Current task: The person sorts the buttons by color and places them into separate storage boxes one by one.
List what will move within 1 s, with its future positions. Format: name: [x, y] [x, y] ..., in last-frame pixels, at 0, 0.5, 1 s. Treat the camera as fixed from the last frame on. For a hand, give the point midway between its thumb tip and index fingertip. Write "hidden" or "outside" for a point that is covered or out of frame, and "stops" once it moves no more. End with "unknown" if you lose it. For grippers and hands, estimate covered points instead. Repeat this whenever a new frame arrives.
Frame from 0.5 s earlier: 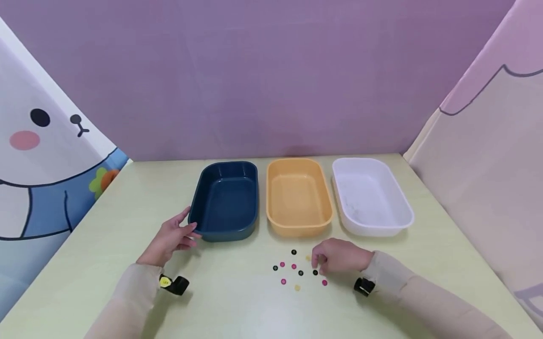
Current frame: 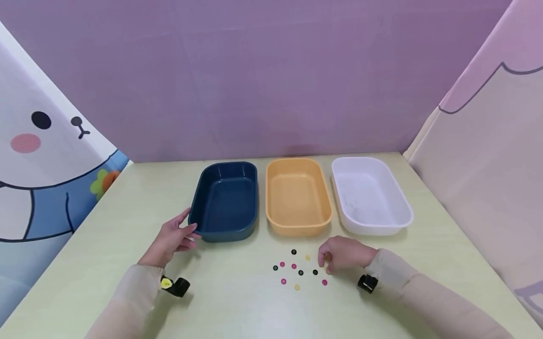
yellow button: [327, 271] [327, 270] [318, 261]
right hand: [325, 272] [328, 270] [318, 261]

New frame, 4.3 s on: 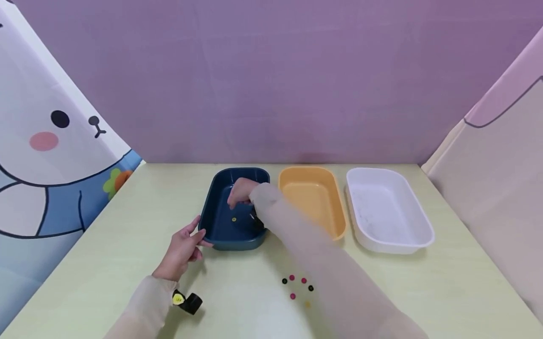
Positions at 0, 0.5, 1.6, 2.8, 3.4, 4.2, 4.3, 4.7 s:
right hand: [229, 208] [261, 234] [331, 259] [336, 277] [336, 278] [336, 276] [336, 275] [336, 270]

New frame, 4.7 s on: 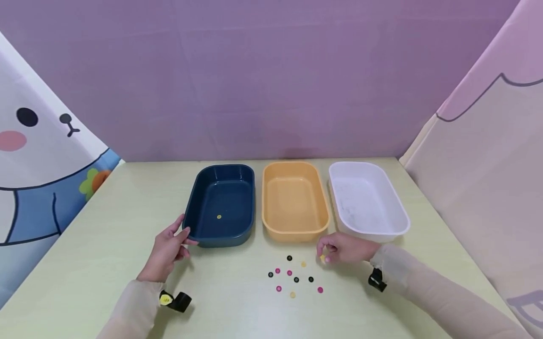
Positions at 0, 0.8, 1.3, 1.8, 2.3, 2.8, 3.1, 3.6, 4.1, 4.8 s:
yellow button: [322, 258] [308, 237] [279, 222] [249, 214] [225, 206] [211, 203] [206, 208] [207, 214] [211, 226] [211, 226]
right hand: [319, 262] [305, 241] [276, 225] [246, 216] [222, 210] [208, 206] [203, 210] [204, 216] [205, 220] [255, 237]

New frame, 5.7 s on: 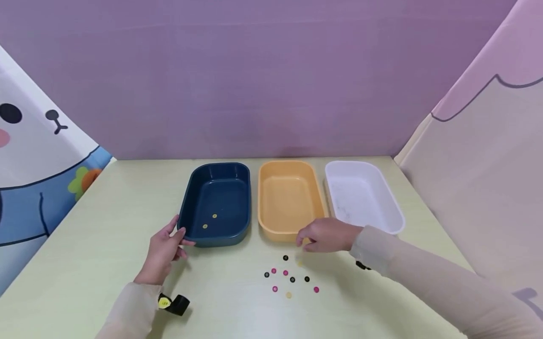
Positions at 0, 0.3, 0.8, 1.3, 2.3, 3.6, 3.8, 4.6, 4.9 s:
yellow button: [300, 264] [300, 264] [300, 264] [300, 265] [296, 261] [247, 206] [238, 204] [210, 199] [205, 200]
right hand: [301, 250] [301, 253] [300, 265] [297, 268] [297, 261] [252, 204] [241, 206] [213, 195] [208, 195]

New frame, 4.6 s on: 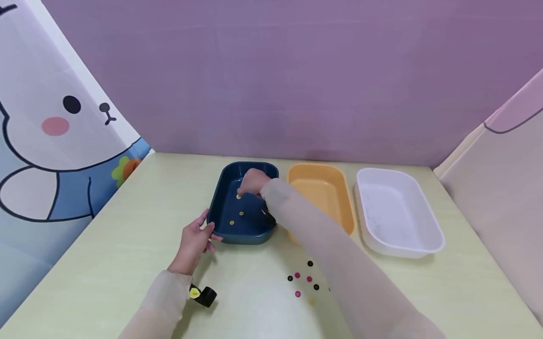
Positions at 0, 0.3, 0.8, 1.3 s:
yellow button: [238, 197] [233, 197] [228, 203] [234, 215]
right hand: [241, 193] [237, 192] [231, 200] [229, 200]

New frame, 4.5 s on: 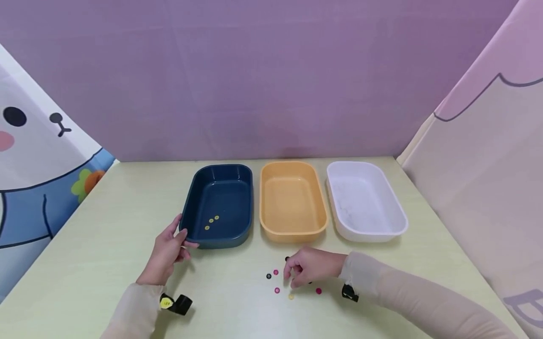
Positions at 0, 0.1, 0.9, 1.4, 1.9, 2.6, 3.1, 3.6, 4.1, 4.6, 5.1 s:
yellow button: [291, 297] [291, 297] [291, 297] [291, 297] [292, 297] [290, 323] [292, 311] [293, 300] [294, 289] [295, 292] [295, 286]
right hand: [287, 287] [288, 288] [288, 290] [289, 297] [291, 299] [287, 297] [286, 323] [294, 315] [292, 291] [295, 295] [296, 286]

